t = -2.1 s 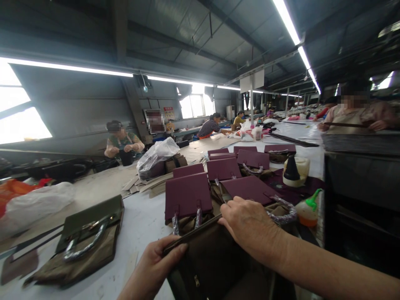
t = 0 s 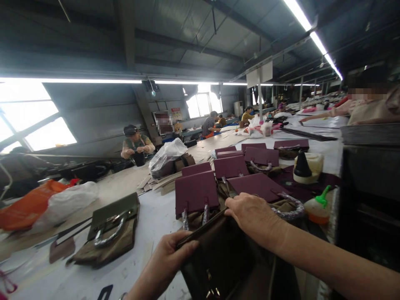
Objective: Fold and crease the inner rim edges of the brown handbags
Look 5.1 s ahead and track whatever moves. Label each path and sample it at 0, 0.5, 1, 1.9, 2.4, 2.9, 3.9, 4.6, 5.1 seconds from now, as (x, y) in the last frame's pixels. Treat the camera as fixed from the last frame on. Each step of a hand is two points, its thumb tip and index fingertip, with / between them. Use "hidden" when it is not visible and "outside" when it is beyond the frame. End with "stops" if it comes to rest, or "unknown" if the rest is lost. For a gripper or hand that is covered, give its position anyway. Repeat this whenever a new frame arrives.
olive-brown handbag: (228, 260) (229, 261) (230, 258) (232, 256) (236, 257) (247, 278) (248, 270) (256, 267) (274, 288)
left hand: (200, 244)/(202, 248) (199, 247)/(206, 238) (201, 248)/(205, 241) (227, 231)/(228, 236) (233, 221)/(233, 230) (238, 230)/(241, 235) (245, 235)/(244, 242) (252, 221)/(255, 223) (254, 242)/(258, 247)
right hand: (227, 211)/(231, 213) (227, 211)/(230, 214) (228, 213)/(230, 216) (231, 215)/(232, 216) (240, 219)/(237, 210) (250, 214)/(249, 209) (249, 209)/(250, 213) (285, 237)/(276, 209) (301, 240)/(305, 251)

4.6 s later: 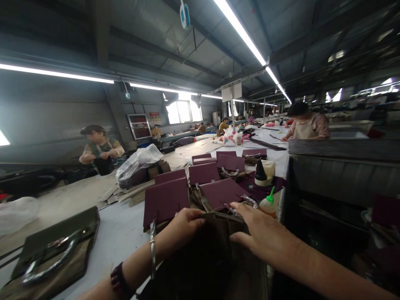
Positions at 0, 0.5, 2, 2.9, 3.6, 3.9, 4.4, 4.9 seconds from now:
olive-brown handbag: (209, 262) (220, 277) (220, 257) (231, 254) (238, 246) (237, 242) (243, 241) (252, 241)
left hand: (209, 222)/(213, 223) (207, 240)/(212, 244) (207, 237)/(213, 245) (214, 231)/(226, 235) (226, 224)/(227, 236) (226, 221)/(224, 233) (231, 219)/(242, 219) (238, 214)/(239, 225)
right hand: (234, 232)/(229, 209) (243, 232)/(245, 241) (212, 229)/(218, 235) (232, 232)/(230, 234) (234, 226)/(244, 234) (236, 224)/(240, 230) (242, 217)/(248, 226) (254, 219)/(255, 227)

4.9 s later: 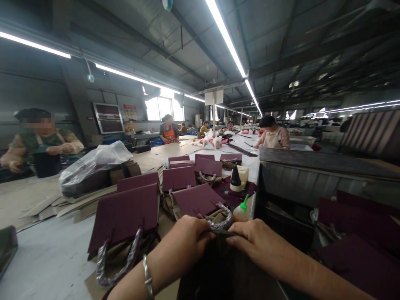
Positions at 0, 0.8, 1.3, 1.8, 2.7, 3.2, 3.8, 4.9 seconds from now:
olive-brown handbag: (225, 270) (224, 264) (215, 296) outside outside (169, 281) (151, 283) (163, 274)
left hand: (212, 235)/(211, 248) (208, 235)/(205, 247) (202, 231)/(199, 252) outside outside (104, 288)/(118, 275) (110, 279)/(121, 274) (131, 247)/(139, 249)
right hand: (229, 240)/(229, 248) (227, 245)/(232, 250) (219, 250)/(221, 250) (197, 235)/(204, 230) (196, 228)/(200, 230) (196, 224)/(204, 231) (156, 234)/(154, 232) (181, 223)/(179, 224)

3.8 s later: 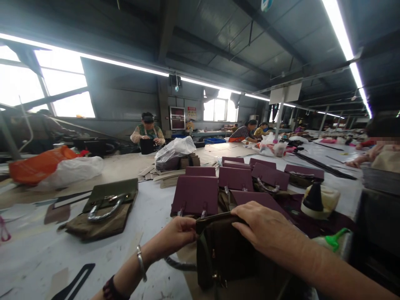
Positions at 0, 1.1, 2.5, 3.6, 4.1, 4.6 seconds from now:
olive-brown handbag: (234, 260) (241, 260) (217, 256) (240, 260) (236, 253) (233, 252)
left hand: (203, 237)/(207, 238) (215, 222)/(216, 226) (210, 230)/(222, 236) (213, 234)/(218, 240) (213, 232)/(218, 240) (213, 229)/(219, 234)
right hand: (238, 222)/(233, 218) (258, 223)/(253, 222) (229, 227)/(222, 224) (230, 225)/(233, 234) (224, 217)/(233, 233) (227, 225)/(221, 213)

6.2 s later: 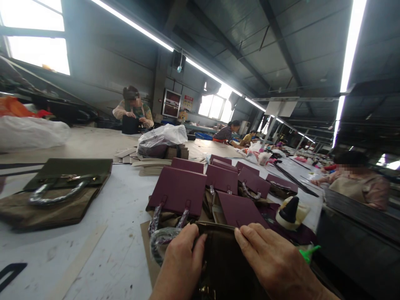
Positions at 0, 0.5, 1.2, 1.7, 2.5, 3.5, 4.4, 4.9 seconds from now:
olive-brown handbag: (225, 265) (224, 264) (220, 264) (221, 269) (223, 272) (221, 270) (228, 274) (226, 283)
left hand: (201, 233)/(200, 248) (201, 236)/(201, 248) (200, 238)/(202, 248) (202, 243)/(205, 251) (203, 247)/(211, 240) (202, 243)/(211, 234) (210, 240)/(201, 230) (212, 236)/(211, 244)
right hand: (251, 245)/(235, 234) (233, 224)/(230, 233) (221, 229)/(216, 236) (223, 234)/(216, 240) (223, 240)/(218, 245) (222, 239)/(217, 244) (221, 236)/(216, 241) (224, 240)/(219, 242)

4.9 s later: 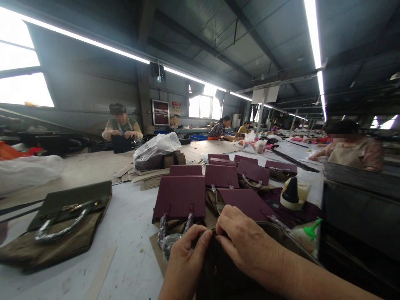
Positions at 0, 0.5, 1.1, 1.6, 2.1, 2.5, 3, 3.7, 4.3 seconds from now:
olive-brown handbag: (230, 273) (229, 276) (229, 274) (230, 273) (230, 269) (231, 270) (232, 267) (235, 261) (239, 262)
left hand: (211, 233)/(213, 240) (211, 233)/(212, 242) (212, 234)/(213, 248) (212, 240)/(212, 248) (212, 239)/(213, 247) (213, 240)/(215, 246) (212, 238)/(215, 246) (212, 230)/(213, 231) (214, 224)/(217, 227)
right hand: (223, 234)/(218, 237) (224, 233)/(217, 234) (223, 233)/(218, 233) (222, 234)/(218, 236) (227, 232)/(220, 230) (229, 243)/(220, 225) (224, 235)/(225, 242) (220, 224)/(223, 232) (228, 222)/(230, 228)

